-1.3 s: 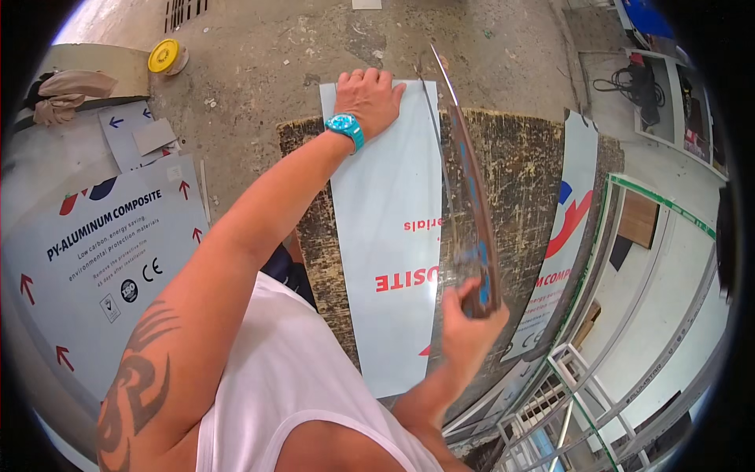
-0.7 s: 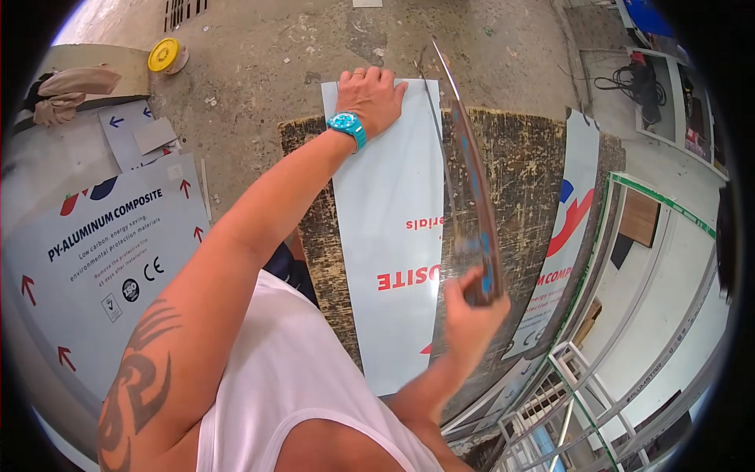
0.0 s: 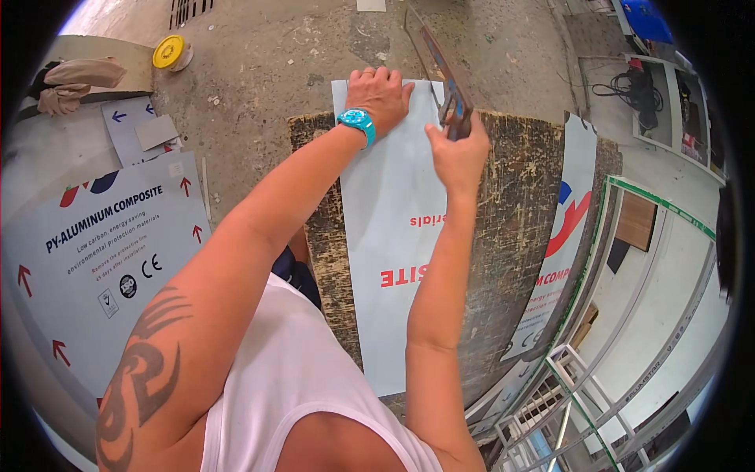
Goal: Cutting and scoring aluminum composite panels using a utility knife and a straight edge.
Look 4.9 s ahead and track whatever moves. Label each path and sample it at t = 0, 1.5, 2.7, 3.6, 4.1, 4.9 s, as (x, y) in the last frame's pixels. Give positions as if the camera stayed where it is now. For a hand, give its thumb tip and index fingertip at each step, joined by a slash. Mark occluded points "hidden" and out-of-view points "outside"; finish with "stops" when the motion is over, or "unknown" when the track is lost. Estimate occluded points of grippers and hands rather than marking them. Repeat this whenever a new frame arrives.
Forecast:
hacksaw with rusty blue frame: (438, 71) (435, 58) (526, 299) (473, 457) outside hidden
pale blue composite panel strip with red OSITE lettering: (393, 231) (393, 231) (393, 231) (393, 231) (396, 251) (407, 275)
left hand: (409, 84)/(393, 84) (409, 88)/(396, 88) (331, 149)/(361, 124) (382, 168)/(394, 148) (382, 293)/(438, 298) (421, 338)/(436, 335)
right hand: (436, 132)/(444, 121) (442, 92)/(444, 87) (463, 361)/(477, 360) (408, 468)/outside outside (299, 446)/(295, 448)

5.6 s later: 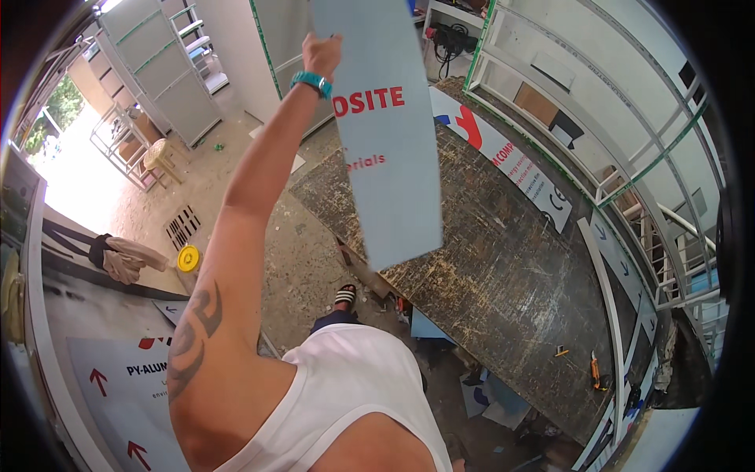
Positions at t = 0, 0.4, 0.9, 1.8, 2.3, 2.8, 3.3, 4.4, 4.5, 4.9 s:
hacksaw with rusty blue frame: hidden hidden hidden hidden hidden (470, 175) (332, 171) (325, 185) stops
pale blue composite panel strip with red OSITE lettering: (375, 80) (389, 190) (408, 233) (406, 240) (404, 244) (399, 237) (399, 238) (393, 225) stops
left hand: (335, 34)/(327, 39) (338, 166)/(338, 174) (379, 225)/(378, 234) (295, 199)/(287, 200) (305, 190)/(295, 186) (315, 194)/(304, 186) (312, 194)/(303, 189) (302, 184)/(302, 188) stops
right hand: outside outside (467, 450)/(481, 456) (484, 467)/outside (540, 427)/(549, 443) (453, 248)/(463, 239) (366, 213)/(370, 213) (355, 222)/(363, 224) stops

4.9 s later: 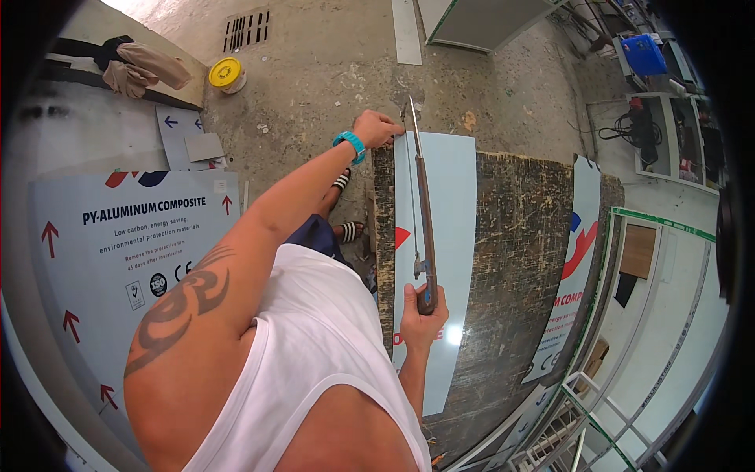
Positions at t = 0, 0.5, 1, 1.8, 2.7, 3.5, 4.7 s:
hacksaw with rusty blue frame: (422, 203) (428, 188) (410, 115) (410, 118) (427, 180) (430, 186) (414, 110)
left hand: (398, 132)/(395, 134) (395, 153)/(396, 140) (394, 159)/(393, 147) stops
right hand: (410, 286)/(416, 298) (420, 272)/(424, 284) (408, 185)/(408, 189) (410, 181)/(412, 180) (416, 262)/(418, 265) (421, 281)/(424, 281) (416, 149)/(422, 147)

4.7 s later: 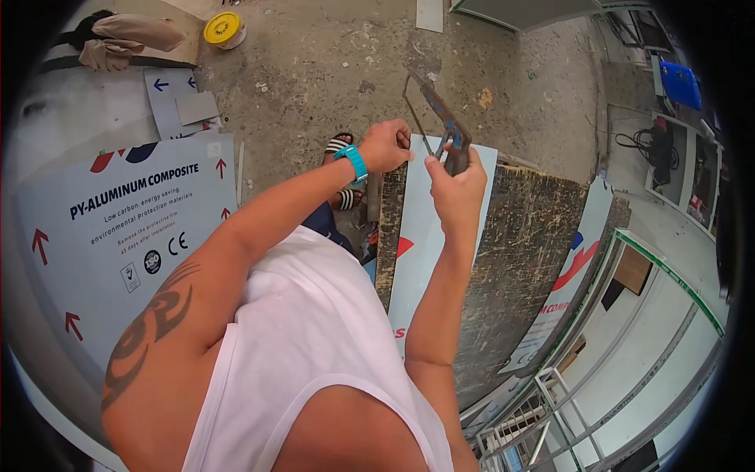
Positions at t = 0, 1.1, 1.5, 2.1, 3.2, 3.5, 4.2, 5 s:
hacksaw with rusty blue frame: (440, 118) (436, 102) (538, 86) (579, 310) (489, 230) (494, 230) (505, 232) (506, 162)
left hand: (407, 155)/(406, 144) (406, 158)/(405, 146) (416, 146)/(412, 137) (394, 28)/(373, 33) (476, 133)/(463, 125) (475, 133)/(461, 127) (471, 143)/(455, 141) (471, 143)/(458, 142)
right hand: (435, 166)/(442, 162) (429, 146)/(437, 136) (501, 174)/(525, 166) (518, 329)/(534, 328) (455, 298)/(461, 305) unknown

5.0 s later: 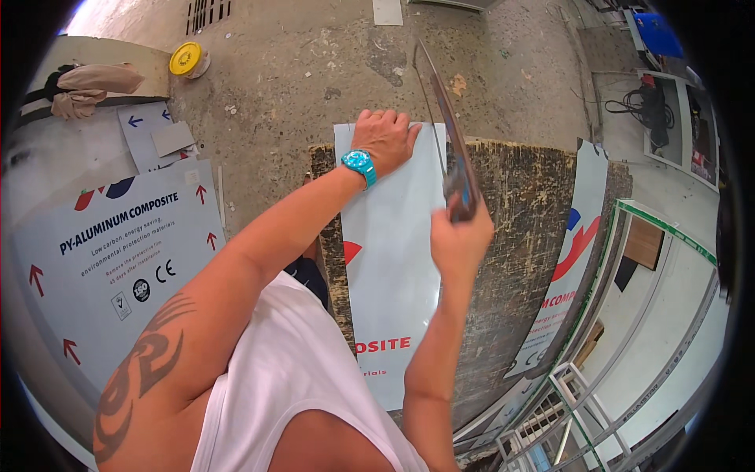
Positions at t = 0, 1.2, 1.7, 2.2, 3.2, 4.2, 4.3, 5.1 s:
hacksaw with rusty blue frame: (449, 132) (446, 116) (444, 108) (463, 171) (471, 169) (548, 162) (542, 210) (468, 350)
left hand: (416, 123)/(400, 126) (416, 125)/(402, 127) (418, 122)/(402, 124) (418, 123)/(403, 124) (420, 123)/(406, 126) (413, 206)/(449, 179) (427, 99)/(427, 65) (243, 47)/(242, 44)
right hand: (447, 211)/(450, 202) (441, 192)/(445, 178) (438, 190)/(441, 183) (449, 266)/(454, 257) (459, 271)/(466, 260) (493, 277)/(508, 273) (482, 312)/(495, 309) (442, 364)/(450, 363)

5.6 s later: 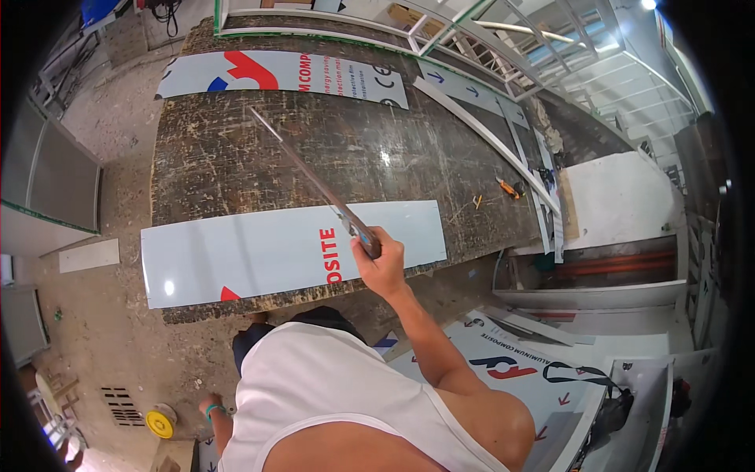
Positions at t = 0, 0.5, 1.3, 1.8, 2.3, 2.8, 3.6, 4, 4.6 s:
hacksaw with rusty blue frame: (316, 183) (481, 228) (499, 210) (488, 198) stops
long white aluminum straight edge bar: (495, 142) (495, 142) (495, 142) (495, 142) (492, 142) (462, 118) (486, 135) (476, 203) (436, 232)
left hand: (207, 368)/(207, 367) (220, 344)/(218, 342) (264, 319)/(262, 321) (308, 336)/(305, 339) (352, 366)/(348, 369) (369, 378)/(367, 383) (347, 308)/(336, 312) (404, 239)/(400, 223) (433, 251)/(430, 204)
right hand: (355, 244)/(359, 241) (478, 285)/(479, 284) (502, 261)/(505, 250) (495, 246)/(500, 240) (511, 180)/(516, 171) (503, 159)/(503, 148) (525, 178)/(529, 164) (478, 263)/(484, 245) (424, 309)/(437, 291)

